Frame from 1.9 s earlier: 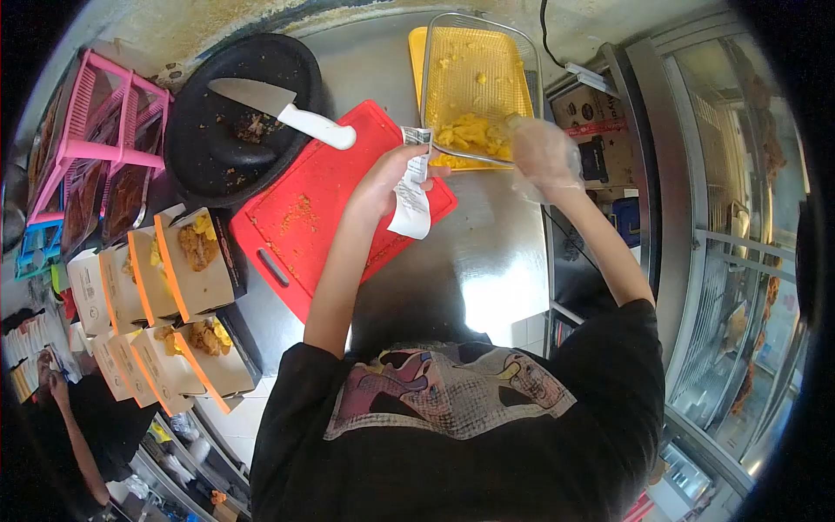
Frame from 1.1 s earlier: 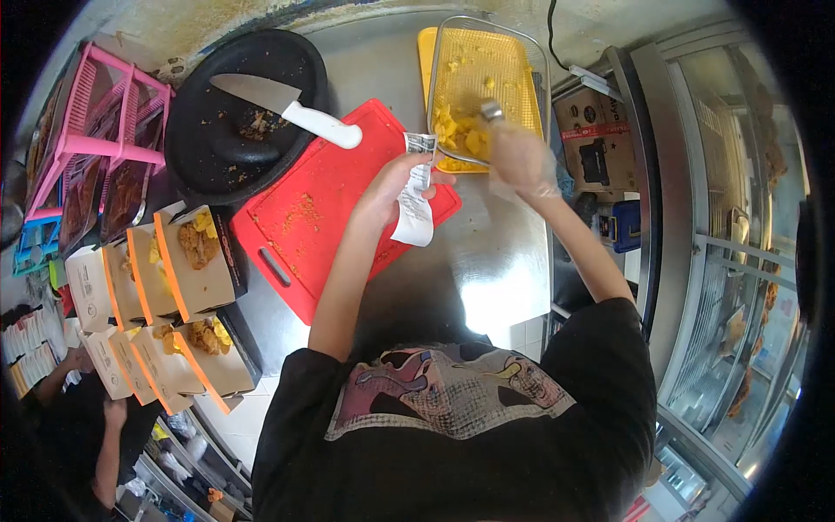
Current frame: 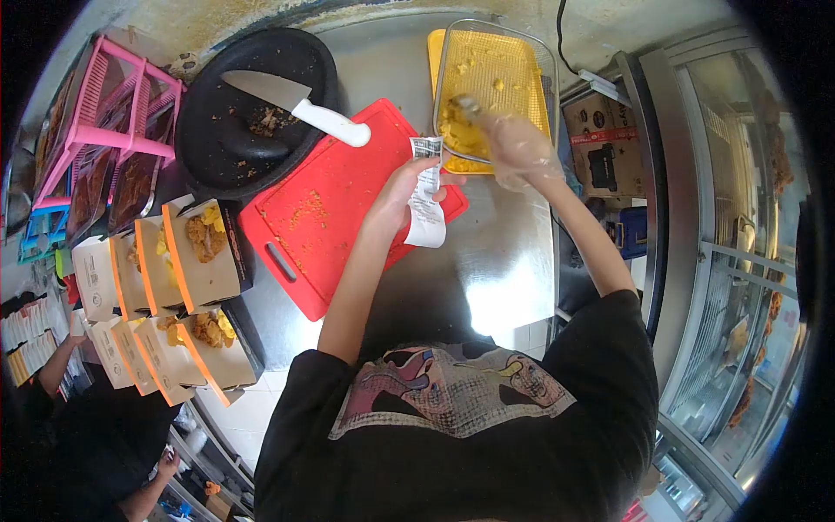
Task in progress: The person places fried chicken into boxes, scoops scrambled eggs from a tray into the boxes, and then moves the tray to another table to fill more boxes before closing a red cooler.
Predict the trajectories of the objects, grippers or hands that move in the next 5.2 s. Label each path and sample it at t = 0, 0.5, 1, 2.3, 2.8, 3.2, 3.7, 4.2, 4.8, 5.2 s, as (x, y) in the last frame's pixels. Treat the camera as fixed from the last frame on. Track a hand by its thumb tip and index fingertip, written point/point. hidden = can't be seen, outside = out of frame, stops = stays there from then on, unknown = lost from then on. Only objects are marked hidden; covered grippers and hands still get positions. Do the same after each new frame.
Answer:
white paper receipt: (425, 194) (426, 195) (408, 220) (116, 434) (116, 431) (117, 427) (116, 430) (132, 446) (145, 447) (141, 442)
metal scoop spoon: (468, 107) (460, 132) (487, 108) (59, 334) (72, 306) (78, 306) (67, 343) (81, 333) stops
left hand: (435, 155)/(448, 154) (436, 158)/(446, 155) (428, 187)/(440, 186) (117, 434)/(119, 429) (117, 433)/(118, 426) (118, 430)/(119, 422) (118, 433)/(120, 426) (131, 443)/(131, 437) (142, 444)/(143, 438) (138, 441)/(140, 435)
right hand: (493, 138)/(487, 127) (485, 150)/(477, 142) (520, 122)/(506, 126) (62, 331)/(66, 329) (71, 308)/(78, 301) (78, 305)/(83, 301) (67, 339)/(71, 336) (86, 331)/(86, 334) stops

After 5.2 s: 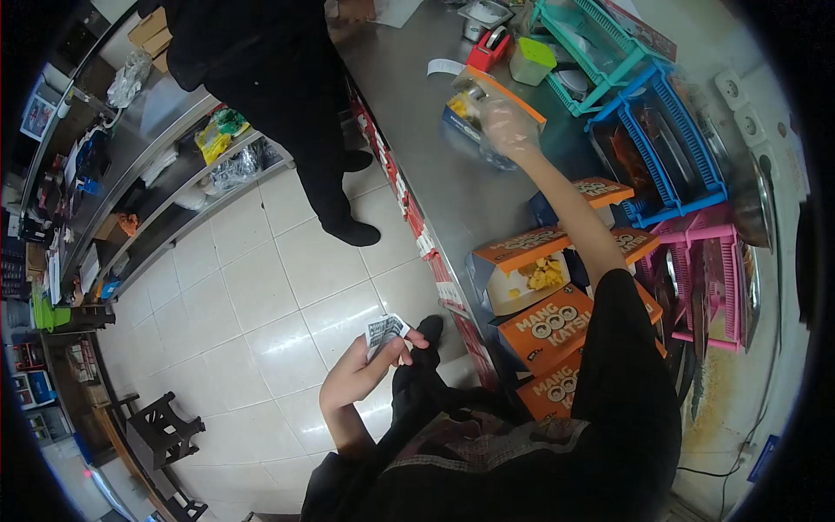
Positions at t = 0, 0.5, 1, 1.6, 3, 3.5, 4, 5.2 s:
white paper receipt: (385, 333) (483, 372) (599, 500) (641, 502) (634, 479) (634, 481) hidden outside
metal scoop spoon: (475, 95) (643, 178) (681, 488) (660, 477) (643, 471) (645, 472) (641, 464) (629, 469)
wire mesh basket on yellow tray: (654, 463) (654, 463) (654, 463) (654, 463) (648, 467) (645, 467) (645, 467) (636, 488)
left hand: (401, 338)/(419, 343) (497, 390)/(505, 395) (595, 511)/(591, 511) (648, 501)/(645, 499) (646, 474)/(641, 476) (647, 478)/(645, 473) outside outside
right hand: (491, 112)/(491, 111) (672, 228)/(652, 222) (668, 503)/(669, 497) (651, 490)/(651, 488) (639, 488)/(640, 483) (643, 484)/(640, 483) (641, 482)/(632, 480) (615, 515)/(613, 509)

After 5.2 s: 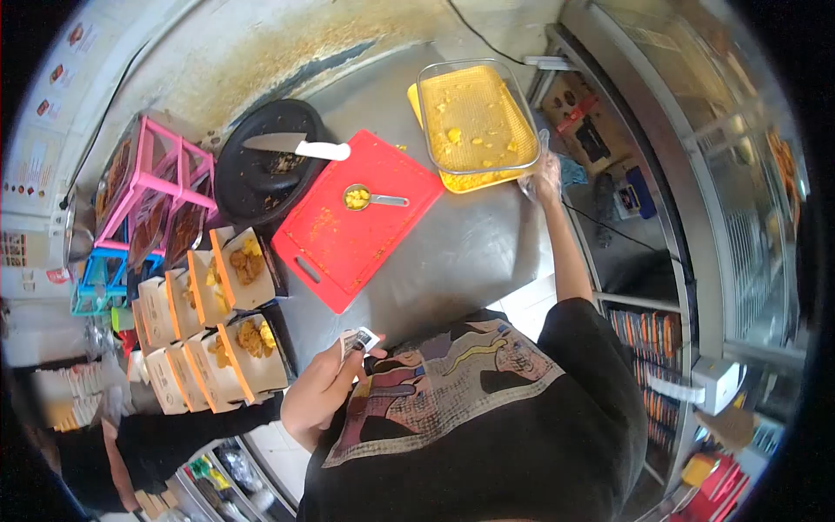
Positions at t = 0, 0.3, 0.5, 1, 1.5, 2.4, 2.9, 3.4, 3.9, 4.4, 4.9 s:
white paper receipt: (357, 342) (385, 387) (435, 413) (583, 496) (677, 486) (717, 445) (703, 447) (681, 465) (696, 439) (712, 404) (727, 358)
wire mesh basket on yellow tray: (475, 123) (546, 209) (585, 326) (612, 520) outside hidden hidden hidden hidden hidden hidden
stack of orange, green and white food boxes: hidden hidden hidden (704, 458) (704, 458) (706, 457) (699, 452) (694, 457) (683, 458) (715, 425) (743, 355)
left hand: (358, 356)/(374, 340) (388, 399)/(401, 388) (432, 424)/(438, 423) (581, 501)/(577, 496) (674, 492)/(670, 491) (714, 455)/(713, 445) (700, 455)/(702, 442) (695, 457)/(685, 451) (688, 460)/(677, 456) (725, 404)/(733, 393) (725, 363)/(730, 356)
right hand: (538, 148)/(530, 151) (598, 270)/(589, 258) (597, 396)/(601, 383) outside outside unknown

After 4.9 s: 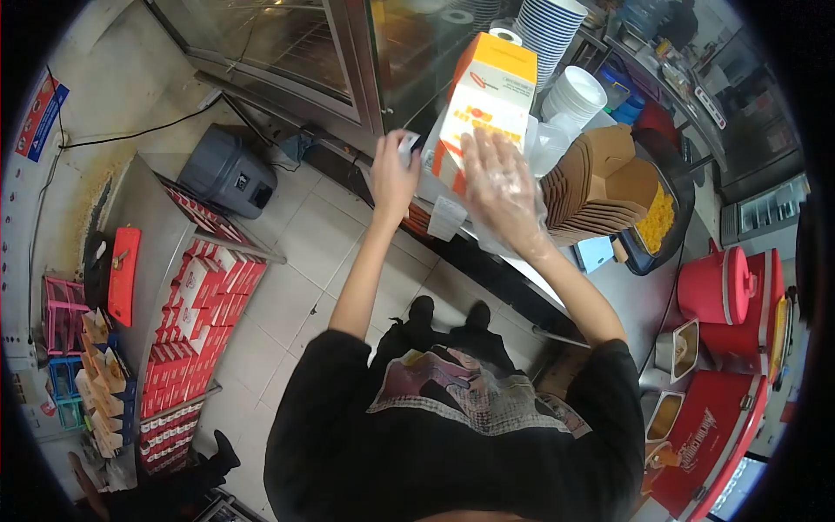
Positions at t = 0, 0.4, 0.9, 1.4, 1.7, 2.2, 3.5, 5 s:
white paper receipt: (407, 144) (382, 187) hidden hidden hidden (547, 294) (523, 323) (483, 247)
stack of orange, green and white food boxes: (483, 115) (459, 92) (459, 95) (458, 88) (469, 84) (454, 96) stops
light blue flat box: (594, 252) (594, 252) (594, 252) (594, 252) (594, 252) (594, 252) (564, 295) (481, 206)
stack of brown cardboard containers: (600, 185) (600, 185) (600, 185) (600, 185) (600, 185) (600, 185) (600, 185) (580, 75)
white label printer: (482, 166) (482, 166) (504, 148) (498, 142) (486, 149) stops
left hand: (418, 153)/(410, 136) (410, 196)/(406, 185) (515, 235)/(521, 205) (489, 221)/(497, 193) (445, 246)/(443, 234) (561, 303)/(562, 297) (542, 318)/(536, 307) (493, 225)/(478, 221)
right hand: (470, 172)/(472, 139) (428, 136)/(433, 105) (434, 149)/(435, 115) (412, 165)/(426, 112) (417, 174)/(442, 130) (632, 292)/(635, 290) (592, 257)/(617, 199) (557, 118)/(590, 91)

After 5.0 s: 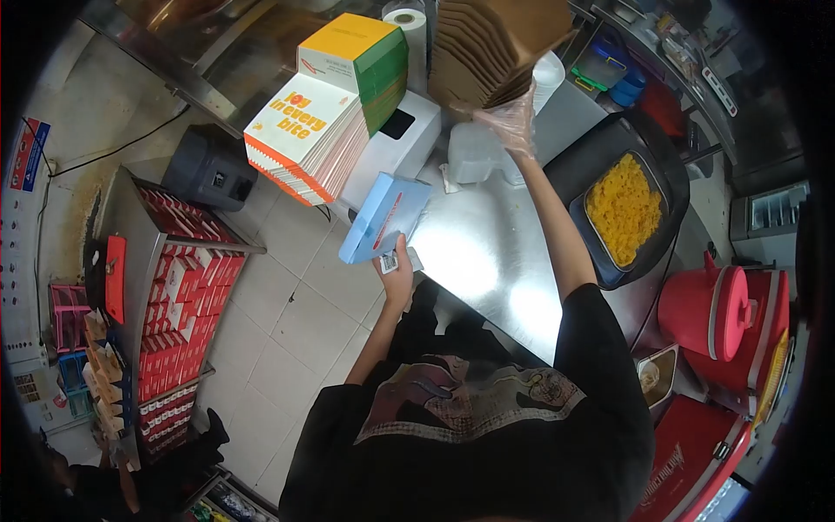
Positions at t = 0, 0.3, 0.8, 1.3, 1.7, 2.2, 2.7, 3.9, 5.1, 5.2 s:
white paper receipt: (391, 261) (395, 254) (410, 229) (417, 235) (443, 255) (590, 288) (570, 244) (526, 171) (539, 254) (541, 247)
light blue flat box: (385, 218) (388, 210) (411, 172) (440, 175) stops
stack of brown cardboard containers: (496, 50) (452, 58) stops
black tray with clear lid: (624, 198) (624, 198) (624, 198) (624, 198) (624, 198) (625, 196) (633, 216) (629, 209) stops
small cardboard tube: (577, 262) (577, 262) (577, 262) (577, 262) (577, 262) (577, 262) (543, 223) (510, 203) stops
left hand: (401, 238)/(389, 232) (401, 234)/(388, 227) (415, 217)/(396, 206) (434, 229)/(412, 215) (456, 246)/(439, 235) (604, 295)/(593, 289) (589, 246)/(572, 256) (580, 141)/(537, 139) (546, 225)/(543, 231) (550, 226)/(546, 232)
right hand: (468, 109)/(518, 68) (463, 110)/(493, 69) (509, 136)/(531, 106) (646, 307)/(640, 306) (670, 259)/(668, 263) (683, 159)/(696, 161) (687, 193)/(684, 212) (687, 252)/(678, 269) (630, 296)/(623, 290) (625, 293)/(619, 287)

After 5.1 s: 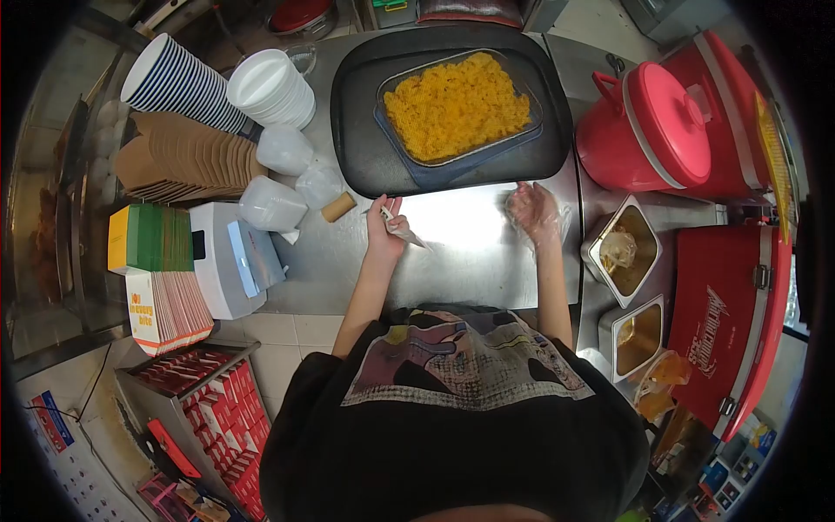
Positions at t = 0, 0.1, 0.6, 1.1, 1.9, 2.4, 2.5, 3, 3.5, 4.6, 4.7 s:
white paper receipt: (398, 226) (392, 220) (383, 226) (376, 206) (382, 191) (398, 267) (396, 321) (430, 362) (393, 413) (202, 445) (200, 434)
full basket of scrambled eggs on blue tray: (457, 107) (457, 107) (456, 107) (472, 144) (512, 271) (510, 269) (511, 273) (510, 295) (429, 338) (160, 411) (158, 402)
left hand: (383, 196)/(388, 201) (383, 196)/(388, 202) (375, 176)/(383, 186) (373, 160)/(379, 170) (381, 154)/(390, 166) (418, 234)/(422, 238) (434, 283)/(428, 288) (460, 323)/(461, 332) (382, 381)/(406, 380) (176, 432)/(183, 425) (175, 423)/(180, 416)
right hand: (535, 184)/(522, 185) (530, 184)/(519, 183) (443, 178)/(441, 187) (502, 211)/(516, 207) (537, 336)/(537, 334) (545, 319)/(545, 308) (546, 318)/(544, 307) (551, 318)/(547, 303) (483, 345)/(482, 331) (152, 399)/(153, 392) (148, 389)/(151, 383)

